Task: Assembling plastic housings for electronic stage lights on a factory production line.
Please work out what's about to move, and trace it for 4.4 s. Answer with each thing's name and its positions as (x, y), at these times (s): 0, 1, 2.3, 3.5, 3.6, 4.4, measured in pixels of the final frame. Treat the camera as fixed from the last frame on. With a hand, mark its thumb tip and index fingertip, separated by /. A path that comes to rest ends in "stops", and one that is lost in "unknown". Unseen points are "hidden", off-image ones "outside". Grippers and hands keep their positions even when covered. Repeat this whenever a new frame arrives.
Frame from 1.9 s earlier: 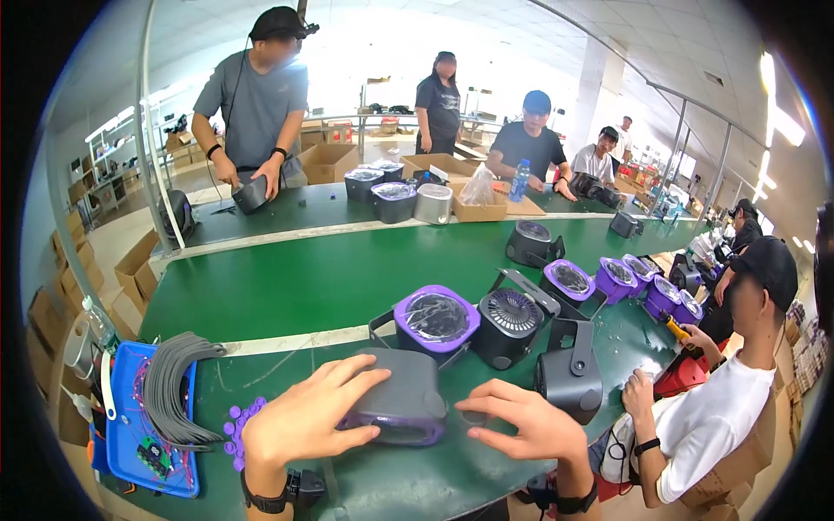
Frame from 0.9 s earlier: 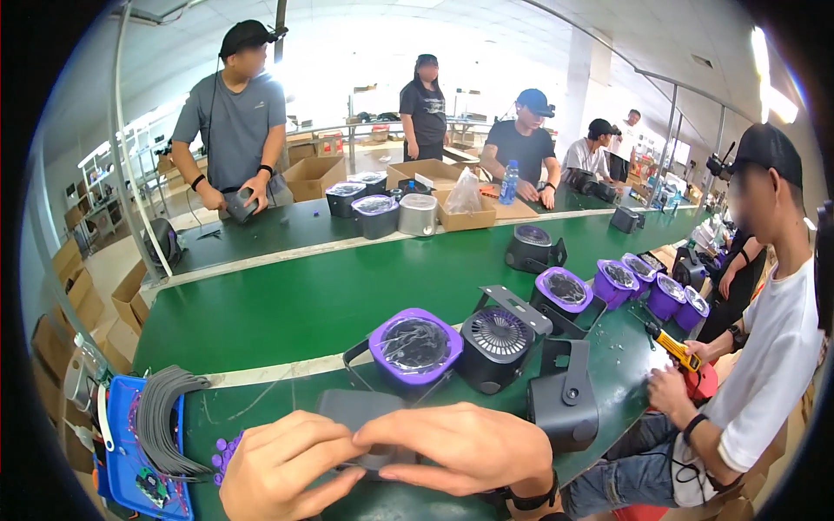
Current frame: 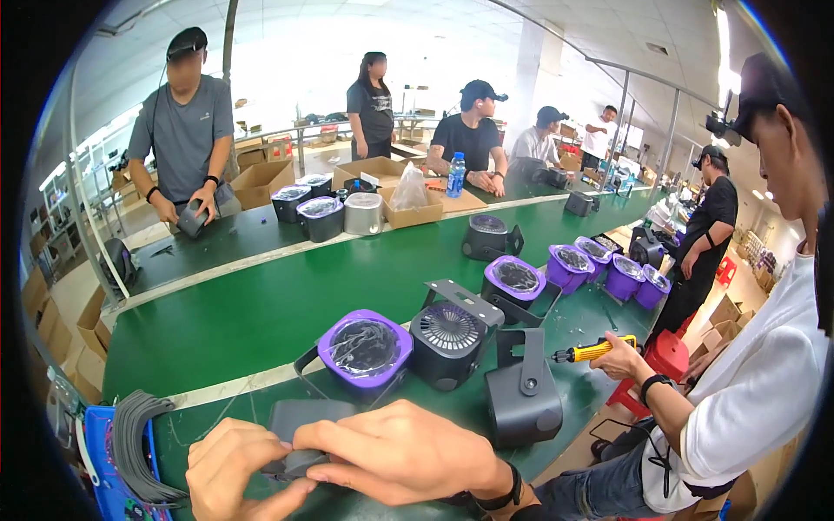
small round dark gray knob: (304, 462) (300, 450) (288, 462) (293, 447) (289, 447) (292, 458)
left hand: (309, 483)/(287, 452) (303, 468)/(278, 439) (294, 475)/(273, 436) (289, 464)/(273, 436) (289, 464)/(274, 437) (296, 477)/(269, 432)
right hand: (316, 473)/(317, 445) (292, 465)/(322, 438) (288, 486)/(312, 450) (308, 474)/(322, 451) stops

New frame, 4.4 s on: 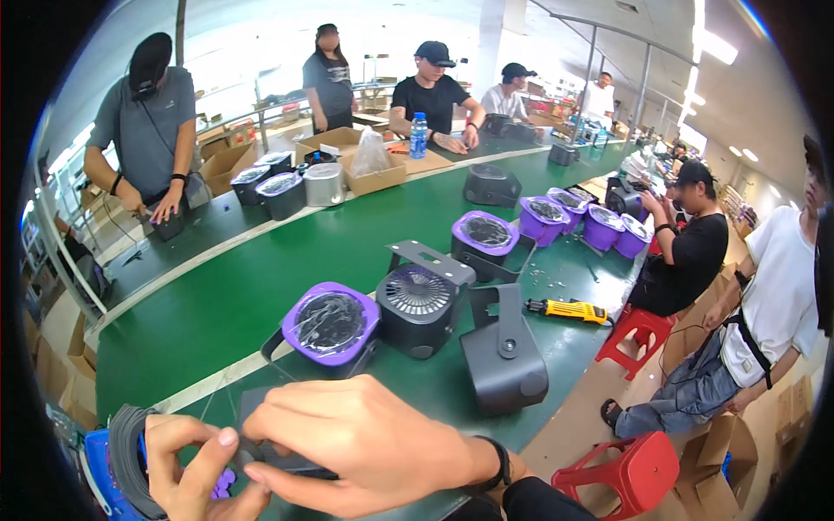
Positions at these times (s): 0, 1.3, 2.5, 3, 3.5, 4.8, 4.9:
small round dark gray knob: (248, 455) (276, 432) (276, 440) (273, 451) (259, 455) stops
left hand: (263, 474)/(219, 429) (280, 445)/(260, 425) (283, 444)/(243, 418) (266, 431)/(236, 407) (248, 433)/(226, 413) (223, 442)/(210, 420) (222, 444)/(205, 421)
right hand: (263, 471)/(272, 438) (299, 456)/(261, 413) (296, 456)/(252, 408) (293, 471)/(248, 425) (283, 477)/(248, 427) (278, 480)/(250, 436) (278, 480)/(250, 437)

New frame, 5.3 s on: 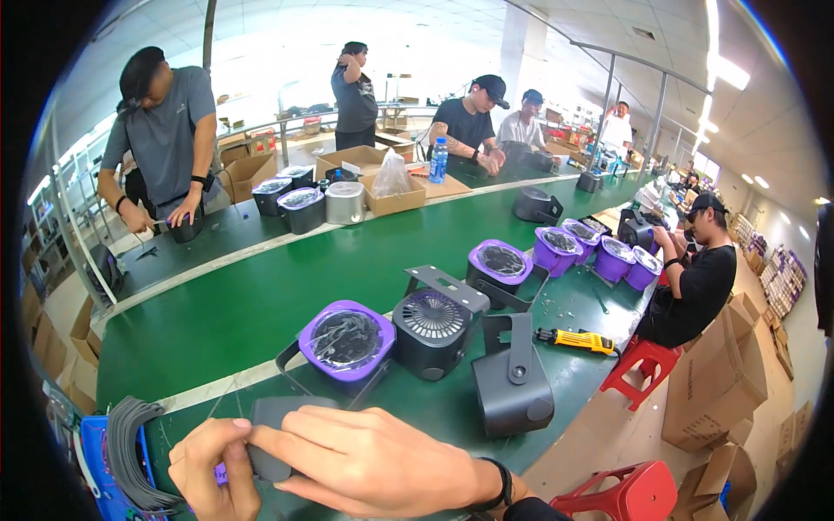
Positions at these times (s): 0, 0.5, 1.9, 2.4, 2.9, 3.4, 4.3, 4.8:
small round dark gray knob: (268, 462) (300, 462) (285, 471) (277, 466) stops
left hand: (245, 448)/(223, 420) (314, 454)/(280, 412) (273, 447)/(267, 415) (247, 437)/(254, 426) (264, 466)/(251, 427) (259, 465)/(251, 428) (257, 469)/(242, 429) (267, 475)/(244, 435)
right hand: (292, 484)/(266, 439) (318, 476)/(272, 435) (305, 488)/(259, 443) (305, 501)/(264, 450) (303, 495)/(269, 451) (306, 503)/(270, 460) (304, 487)/(275, 442) (299, 503)/(267, 460)

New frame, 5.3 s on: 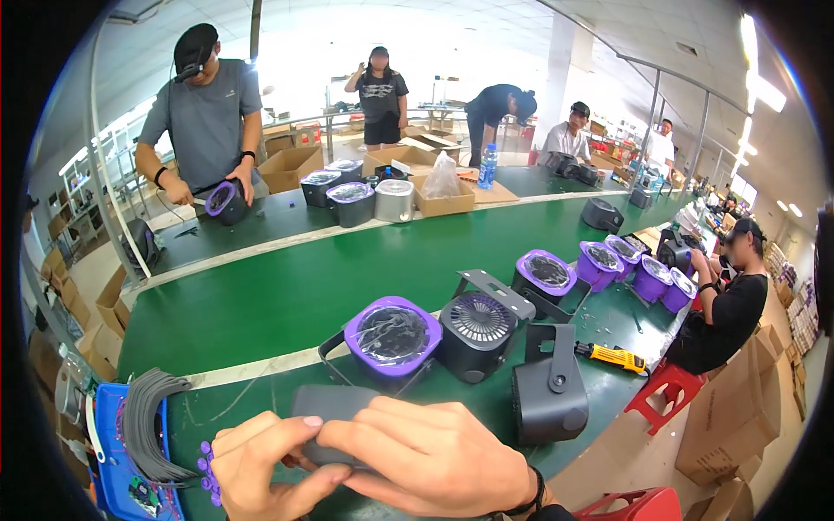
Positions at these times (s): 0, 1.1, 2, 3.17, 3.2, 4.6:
left hand: (351, 469)/(299, 423) (304, 444)/(294, 407) (309, 445)/(292, 411) (286, 443)/(277, 416) (284, 442)/(278, 416) (304, 444)/(291, 413)

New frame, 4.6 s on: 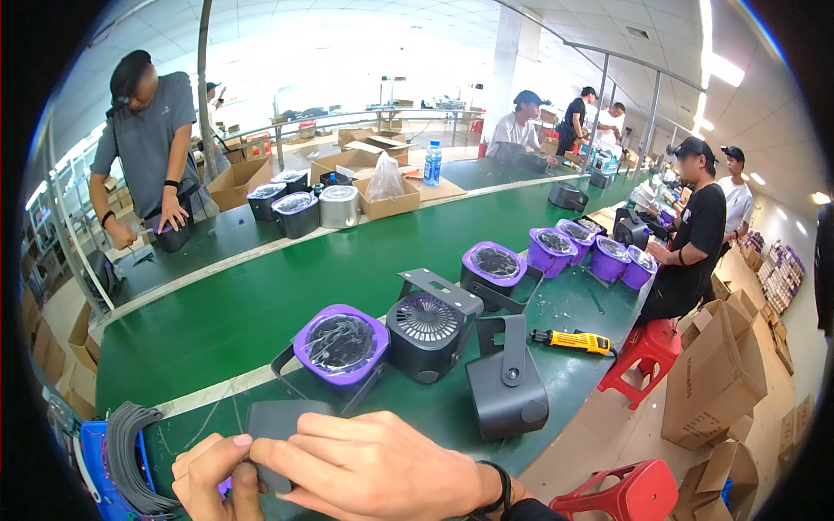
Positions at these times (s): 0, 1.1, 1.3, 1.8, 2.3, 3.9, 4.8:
black and purple stage light housing with bracket: (289, 429) (289, 429) (289, 429) (289, 429) (311, 442) (217, 371) (211, 358)
small round dark gray knob: (272, 477) (276, 481) (278, 480) (312, 469) (332, 472) hidden hidden
left hand: (254, 461)/(236, 432) (244, 475)/(226, 439) (251, 468)/(237, 437) (306, 466)/(296, 430) (311, 470)/(300, 420) (132, 381)/(154, 350) (130, 370)/(130, 323)
right hand: (296, 494)/(262, 437) (298, 498)/(261, 445) (300, 496)/(265, 446) (334, 487)/(296, 448) (351, 490)/(315, 457) (271, 409)/(294, 280) (283, 383)/(297, 289)

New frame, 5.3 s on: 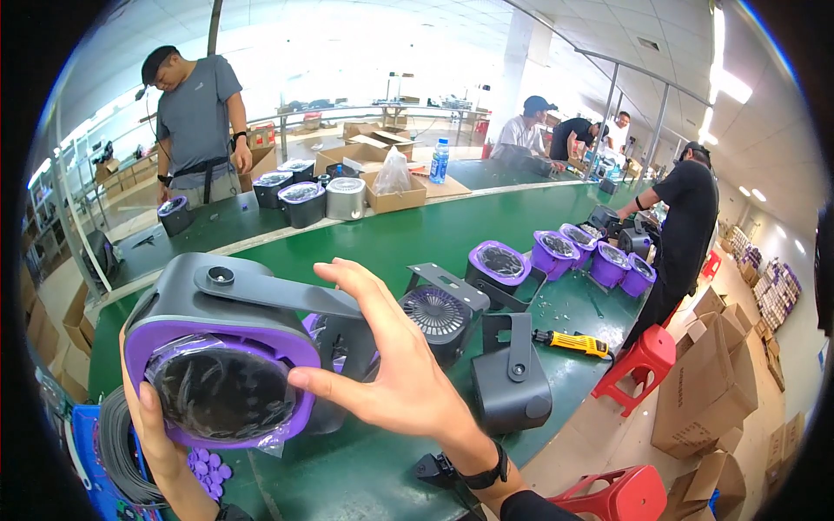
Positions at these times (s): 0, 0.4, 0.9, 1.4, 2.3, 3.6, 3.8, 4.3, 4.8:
black and purple stage light housing with bracket: (228, 358) (219, 349) (212, 316) (230, 323) (217, 349) (216, 344) stops
left hand: (133, 385)/(138, 328) (135, 348)/(154, 316) (174, 328)/(192, 331) (197, 337)/(198, 338) (170, 349)/(179, 351) (217, 384)/(205, 337) (216, 385)/(204, 338) (224, 384)/(206, 332) (227, 383)/(207, 332)
right hand: (294, 383)/(326, 265) (297, 369)/(324, 263) (297, 401)/(282, 341) (306, 411)/(290, 358) (302, 420)/(283, 374) (329, 496)/(305, 464) (330, 500)/(310, 471) (334, 500)/(316, 472) (336, 498)/(317, 469)

